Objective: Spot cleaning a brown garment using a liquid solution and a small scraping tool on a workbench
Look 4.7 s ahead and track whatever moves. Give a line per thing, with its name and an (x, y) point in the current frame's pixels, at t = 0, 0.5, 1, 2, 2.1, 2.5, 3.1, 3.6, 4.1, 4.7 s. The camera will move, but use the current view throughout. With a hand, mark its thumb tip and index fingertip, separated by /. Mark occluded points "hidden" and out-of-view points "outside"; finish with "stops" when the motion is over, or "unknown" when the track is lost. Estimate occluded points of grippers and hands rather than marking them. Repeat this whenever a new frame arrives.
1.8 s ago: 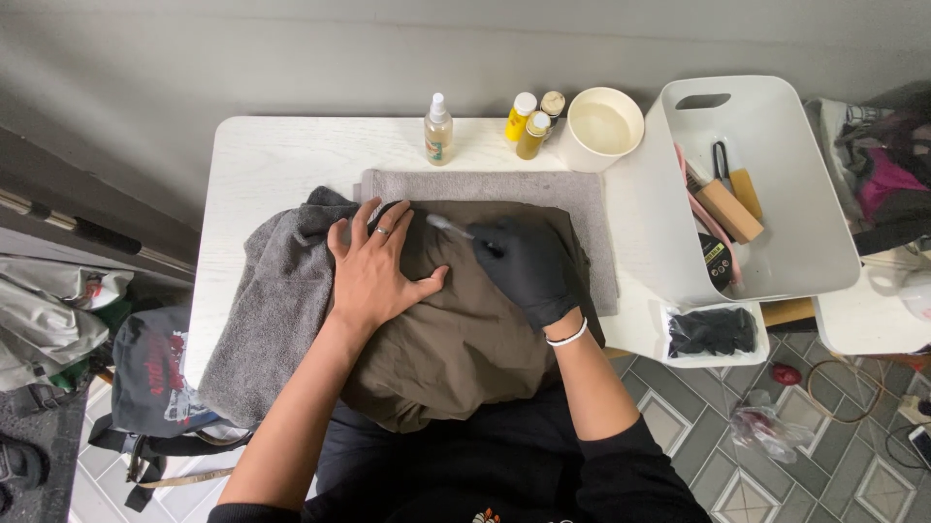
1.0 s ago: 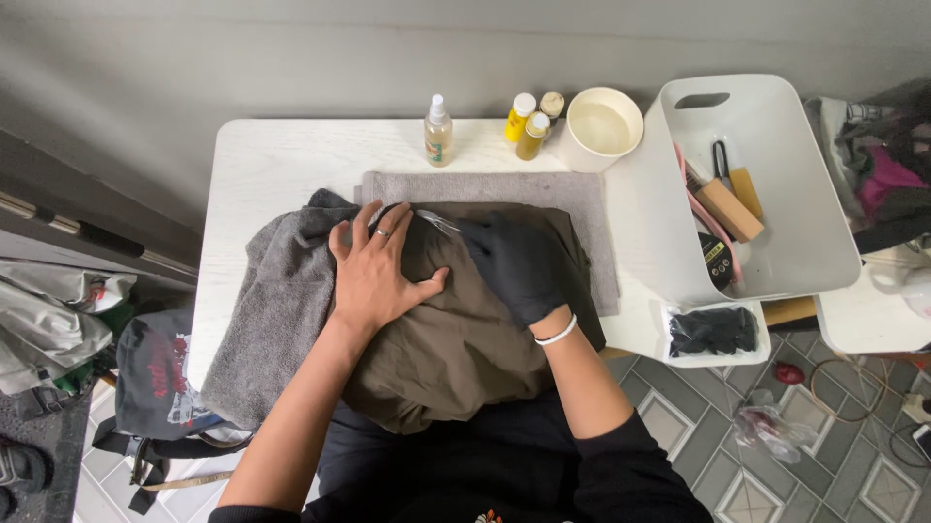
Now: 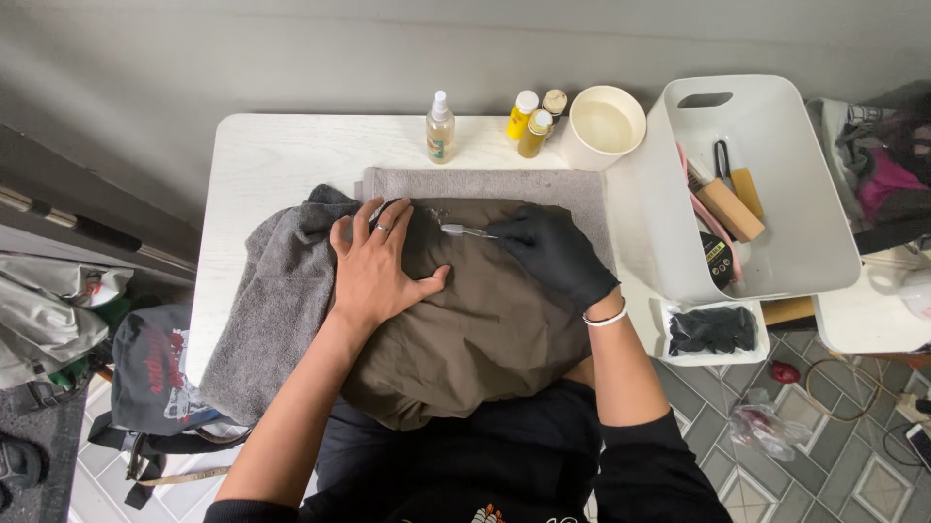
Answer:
left hand: (440, 268)/(409, 210) (442, 270)/(409, 210) (436, 267)/(409, 211) (435, 269)/(408, 210) (435, 268)/(410, 209) (434, 270)/(408, 210) (440, 275)/(462, 225) (442, 274)/(450, 225) (454, 272)/(412, 200) (455, 281)/(413, 199)
right hand: (498, 233)/(486, 226) (483, 251)/(474, 240) (488, 250)/(474, 240) (493, 247)/(486, 233) (487, 232)/(481, 222) (500, 221)/(488, 212) (493, 223)/(482, 216) (497, 217)/(487, 209) (478, 221)/(469, 212) (480, 234)/(466, 229)

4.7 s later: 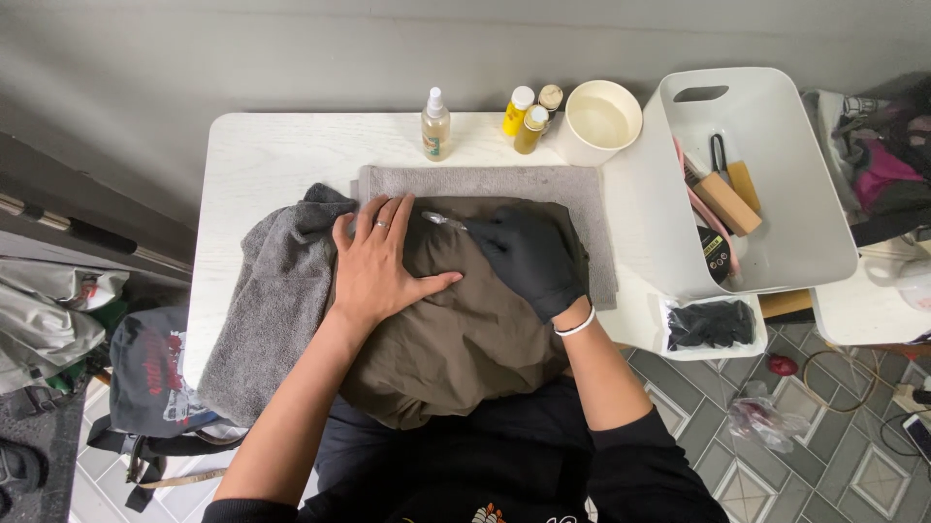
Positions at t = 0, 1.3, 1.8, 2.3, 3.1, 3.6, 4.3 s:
small clear toothbrush: (457, 224) (468, 219) (483, 230) (484, 241) (485, 226) stops
right hand: (477, 233)/(463, 228) (486, 226)/(481, 220) (493, 228)/(489, 224) (501, 237)/(492, 230) stops

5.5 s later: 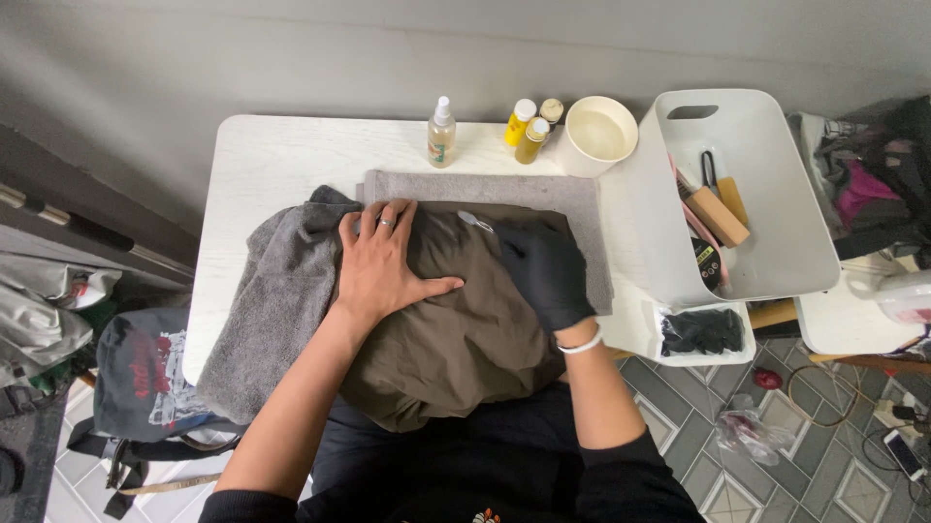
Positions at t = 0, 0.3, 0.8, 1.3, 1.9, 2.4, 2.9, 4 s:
small clear toothbrush: (484, 227) (482, 232) (483, 226) (480, 243) (490, 265) (486, 258) (481, 258) (475, 232)
right hand: (491, 233)/(500, 232) (496, 240)/(499, 239) (487, 237)/(493, 242) (492, 242)/(490, 251) (508, 267)/(499, 256) (505, 255)/(500, 258) (496, 257)/(494, 266) (489, 238)/(489, 251)

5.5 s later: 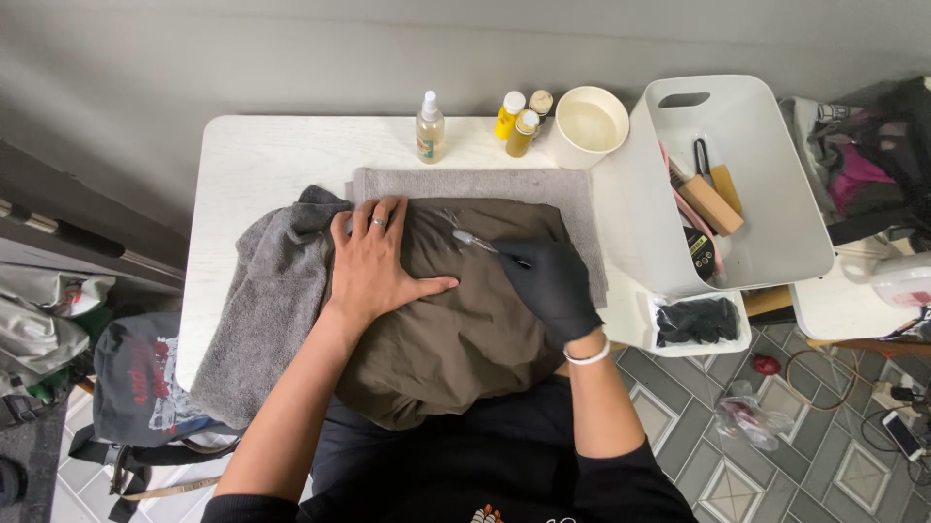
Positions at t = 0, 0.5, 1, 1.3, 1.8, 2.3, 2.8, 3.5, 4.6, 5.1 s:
small clear toothbrush: (484, 245) (485, 254) (481, 257) (479, 235) (478, 232) (477, 232) (497, 203) (503, 202) (513, 197) (515, 200)
dark gray fluffy towel: (263, 304) (263, 304) (263, 304) (263, 304) (263, 304) (263, 304) (260, 312) (256, 313) (319, 313) (304, 304)
left hand: (454, 284)/(404, 203) (453, 286)/(406, 203) (454, 284)/(404, 202) (452, 288)/(405, 204) (452, 287)/(404, 203) (453, 287)/(404, 203) (364, 205)/(348, 177) (352, 206)/(339, 180) (463, 223)/(469, 214) (397, 220)/(400, 205)
right hand: (500, 247)/(493, 242) (500, 260)/(497, 257) (492, 258)/(495, 279) (480, 241)/(485, 246) (476, 250)/(485, 234) (484, 250)/(487, 236) (511, 219)/(514, 197) (513, 223)/(516, 201) (519, 222)/(528, 205) (521, 223)/(529, 206)

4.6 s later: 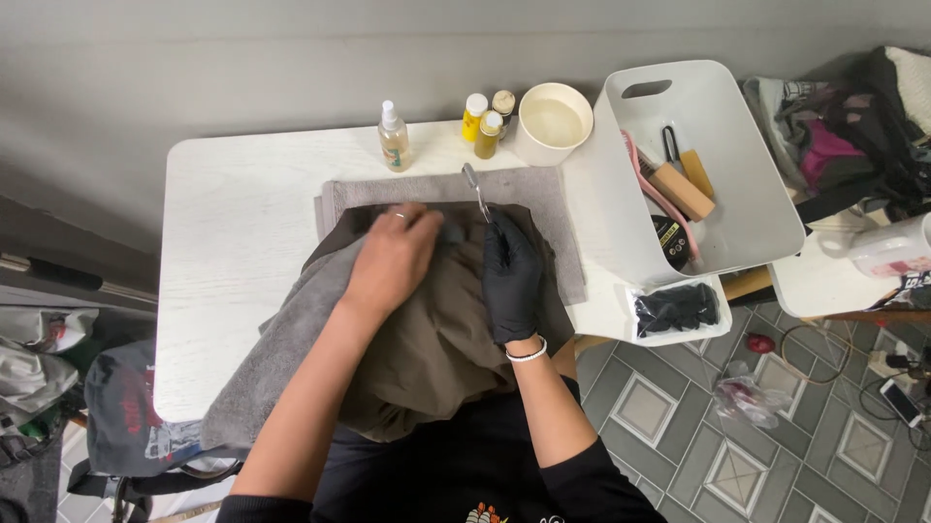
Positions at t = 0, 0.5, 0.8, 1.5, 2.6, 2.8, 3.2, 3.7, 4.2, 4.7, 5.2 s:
small clear toothbrush: (482, 200) (484, 204) (490, 203) (562, 122) (552, 137) (549, 132) (548, 134) (557, 136) (494, 210) (469, 238) (468, 229)
dark gray fluffy towel: (295, 331) (282, 323) (270, 325) (285, 322) (282, 321) (285, 313) stops
left hand: (434, 230)/(439, 221) (369, 232)/(371, 216) (346, 232)/(350, 215) (431, 243)/(411, 224) (387, 227)/(391, 213) (437, 253)/(432, 235) (480, 258)/(470, 234) (476, 264)/(473, 223) (449, 263)/(423, 210) (455, 278)/(422, 216) (454, 280)/(421, 215)
right hand: (489, 225)/(497, 207) (491, 226)/(498, 209) (503, 229)/(496, 219) (570, 131)/(573, 126) (569, 127)/(568, 149) (572, 131)/(572, 144) (573, 138)/(571, 142) (577, 147)/(579, 151) (521, 214)/(502, 205) (484, 237)/(474, 229) (489, 232)/(478, 221)

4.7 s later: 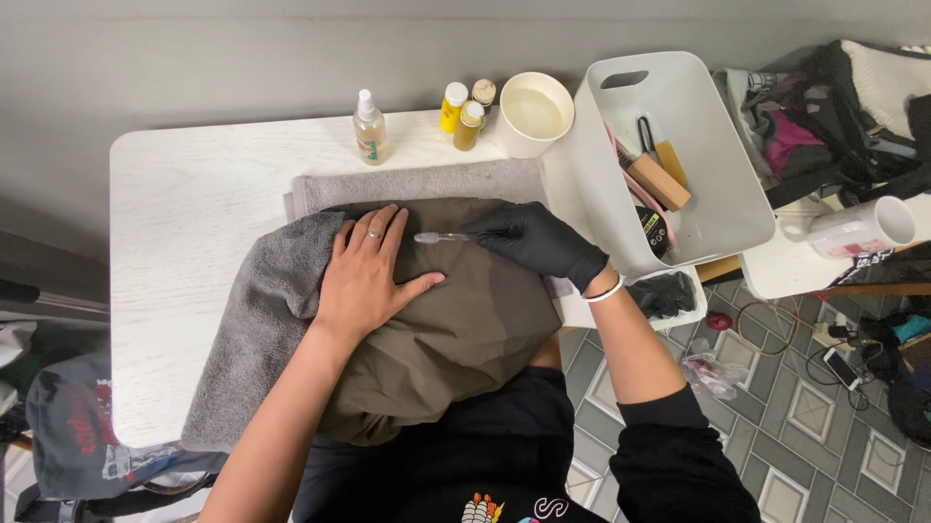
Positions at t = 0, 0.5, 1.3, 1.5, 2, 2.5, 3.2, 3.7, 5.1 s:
small clear toothbrush: (455, 237) (452, 227) (459, 219) (456, 221) (450, 220) (439, 216) (455, 219) (465, 215) (459, 257)
right hand: (471, 235)/(460, 227) (474, 228)/(462, 218) (477, 220)/(466, 210) (472, 218)/(463, 211) (470, 215)/(459, 208) (457, 215)/(448, 208) (469, 219)/(461, 214) (488, 218)/(476, 214) (481, 273)/(472, 261)

